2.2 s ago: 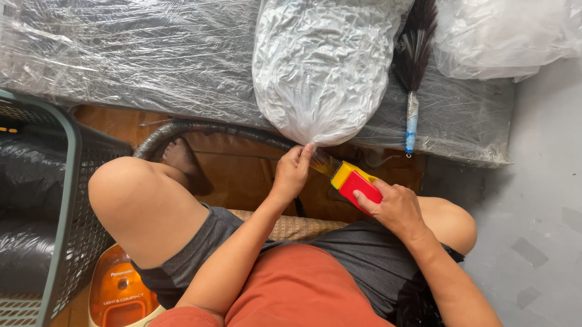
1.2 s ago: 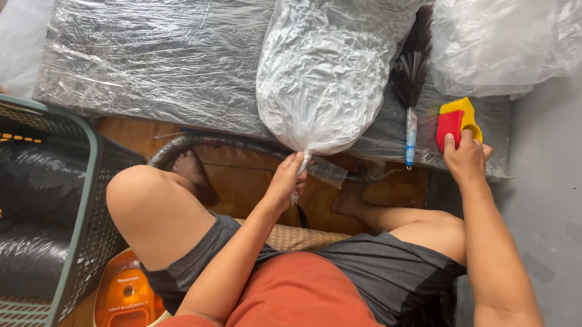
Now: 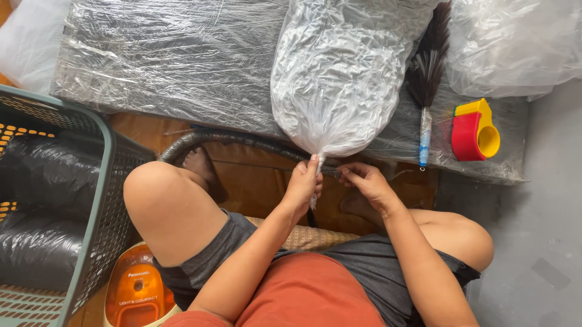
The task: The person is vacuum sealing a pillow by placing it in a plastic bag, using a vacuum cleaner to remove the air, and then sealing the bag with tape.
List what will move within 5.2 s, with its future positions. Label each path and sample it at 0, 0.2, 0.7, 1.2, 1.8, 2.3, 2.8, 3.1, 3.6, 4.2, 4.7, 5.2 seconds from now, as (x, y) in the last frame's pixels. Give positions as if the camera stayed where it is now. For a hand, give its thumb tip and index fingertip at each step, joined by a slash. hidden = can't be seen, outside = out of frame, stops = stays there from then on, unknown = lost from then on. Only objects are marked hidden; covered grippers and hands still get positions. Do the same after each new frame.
white pillow in clear plastic bag: (344, 59) (343, 62) (341, 61) (339, 62) (335, 61) (338, 51) (346, 60) (343, 70) (342, 73) stops
strip of clear tape: (331, 171) (327, 168) (304, 160) (299, 157) hidden hidden (317, 174) (336, 171) (341, 174) (341, 184) (344, 177) (345, 178)
left hand: (314, 156)/(320, 166) (313, 157)/(318, 170) (311, 156)/(316, 173) (306, 157)/(313, 168) (310, 159)/(319, 164) (315, 166)/(319, 162) (321, 170)/(326, 165) (331, 173)/(332, 170) (331, 168)/(334, 174) (337, 177)/(337, 176) stops
right hand: (343, 171)/(340, 168) (332, 167)/(329, 165) (304, 163)/(301, 161) (307, 172)/(306, 178) (279, 158)/(279, 151) (291, 158)/(291, 161) (325, 179)/(314, 166) (345, 176)/(344, 156) (350, 182)/(343, 180) (350, 187)/(345, 184) (350, 187)/(364, 163) (354, 182)/(356, 181)

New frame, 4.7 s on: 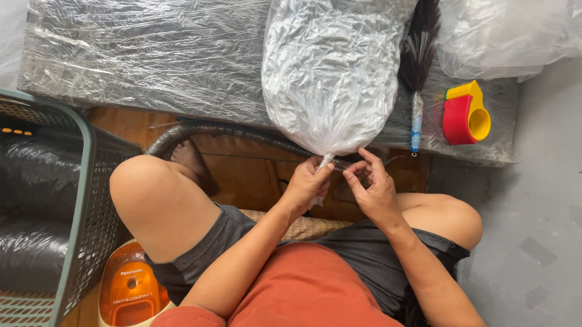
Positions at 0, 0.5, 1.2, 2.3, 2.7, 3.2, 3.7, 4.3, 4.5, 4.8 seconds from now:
white pillow in clear plastic bag: (334, 56) (334, 55) (334, 56) (333, 54) (336, 53) (336, 51) (332, 31) (337, 34) (330, 34) (331, 38)
strip of clear tape: (340, 164) (341, 165) (338, 168) (337, 165) (340, 164) (339, 162) (337, 155) (337, 160) (333, 160) (326, 156)
left hand: (332, 165)/(333, 163) (331, 164)/(331, 161) (332, 165)/(330, 160) (332, 165)/(328, 158) (332, 163)/(331, 160) (333, 161)/(334, 161) (329, 154)/(332, 157) (327, 156)/(325, 158) stops
right hand: (347, 174)/(360, 149) (350, 169)/(352, 168) (348, 170)/(353, 171) (345, 172)/(344, 165) (349, 167)/(346, 163) (345, 167)/(342, 159) (346, 151)/(345, 166) (354, 151)/(341, 172) (342, 166)/(350, 158) (330, 167)/(331, 160)

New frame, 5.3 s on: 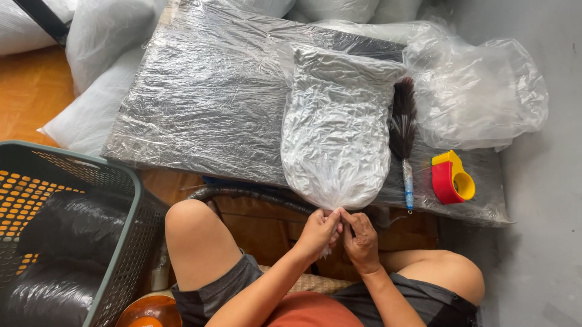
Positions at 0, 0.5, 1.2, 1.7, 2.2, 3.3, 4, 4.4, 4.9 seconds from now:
white pillow in clear plastic bag: (338, 125) (338, 125) (341, 125) (345, 124) (340, 118) (336, 101) (336, 100) (337, 101) (324, 126)
left hand: (337, 210)/(337, 218) (338, 196)/(337, 208) (346, 202)/(349, 199) (339, 180)/(356, 170) (329, 171)/(343, 163) (339, 163)/(346, 133) (329, 165)/(341, 129) (332, 164)/(336, 133) (333, 191)/(334, 156)
right hand: (342, 225)/(339, 210) (340, 208)/(339, 198) (348, 207)/(353, 200) (351, 198)/(357, 192) (355, 196)/(360, 186) (336, 164)/(343, 149) (340, 146)/(347, 125) (340, 170)/(349, 125) (343, 182)/(349, 146)

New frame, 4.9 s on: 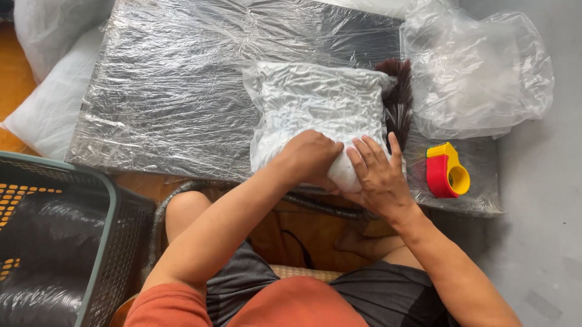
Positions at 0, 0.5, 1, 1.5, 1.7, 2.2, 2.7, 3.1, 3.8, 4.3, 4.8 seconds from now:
white pillow in clear plastic bag: (320, 124) (320, 141) (320, 132) (319, 122) (320, 120) (322, 116) (322, 103) (324, 103) (322, 99) stops
left hand: (331, 193)/(331, 156) (332, 207)/(323, 164) (326, 195)/(327, 142) (329, 174)/(323, 135) (330, 163)/(320, 128) (335, 123)/(324, 106) (329, 83)/(314, 94) (327, 71)/(314, 86) (323, 59)/(315, 53) (324, 52)/(313, 63) (319, 60)/(311, 66)
right hand: (341, 184)/(348, 148) (339, 209)/(341, 167) (339, 189)/(338, 152) (331, 182)/(333, 121) (327, 171)/(333, 116) (333, 138)/(334, 111) (338, 84)/(343, 87) (335, 62)/(347, 81) (328, 61)/(336, 58) (323, 54)/(334, 56) (324, 60)/(337, 73)

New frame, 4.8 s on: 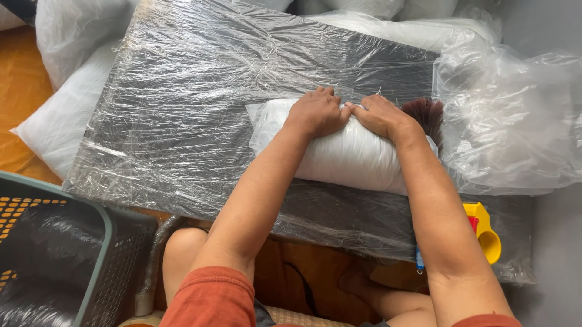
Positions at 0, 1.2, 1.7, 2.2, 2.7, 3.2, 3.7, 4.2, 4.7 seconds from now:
white pillow in clear plastic bag: (338, 145) (348, 170) (341, 181) (343, 198) (347, 206) (343, 201) stops
left hand: (345, 108)/(334, 108) (356, 157)/(349, 132) (359, 213)/(349, 146) (345, 233)/(348, 170) (337, 232)/(347, 181) (335, 231)/(349, 187) (332, 228)/(347, 186) stops
right hand: (350, 105)/(362, 115) (368, 170)/(377, 146) (367, 167)/(371, 154) (349, 185)/(374, 169) (348, 243)/(362, 178) (347, 230)/(360, 189) (341, 231)/(359, 198) (353, 210)/(373, 167) (354, 188)/(368, 176)

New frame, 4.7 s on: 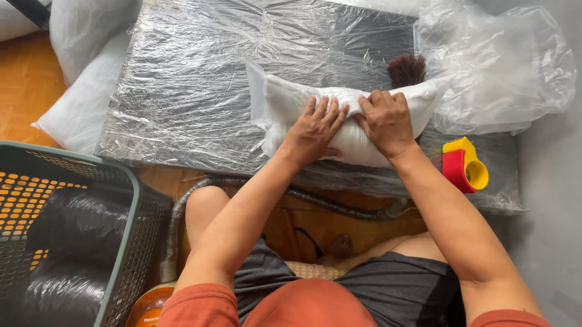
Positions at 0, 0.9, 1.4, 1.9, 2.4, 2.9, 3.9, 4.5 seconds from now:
white pillow in clear plastic bag: (346, 124) (346, 118) (347, 119) (343, 116) (347, 114) (345, 112) (344, 113) (340, 111)
left hand: (336, 155)/(345, 104) (335, 153)/(345, 103) (337, 153)/(350, 104) (332, 150)/(353, 108) (333, 147)/(351, 111) stops
right hand: (352, 115)/(363, 102) (349, 153)/(362, 108) (348, 153)/(361, 109) (344, 151)/(360, 108) (344, 145)/(360, 108) (343, 142)/(359, 108) (344, 144)/(359, 108) (345, 152)/(358, 103)

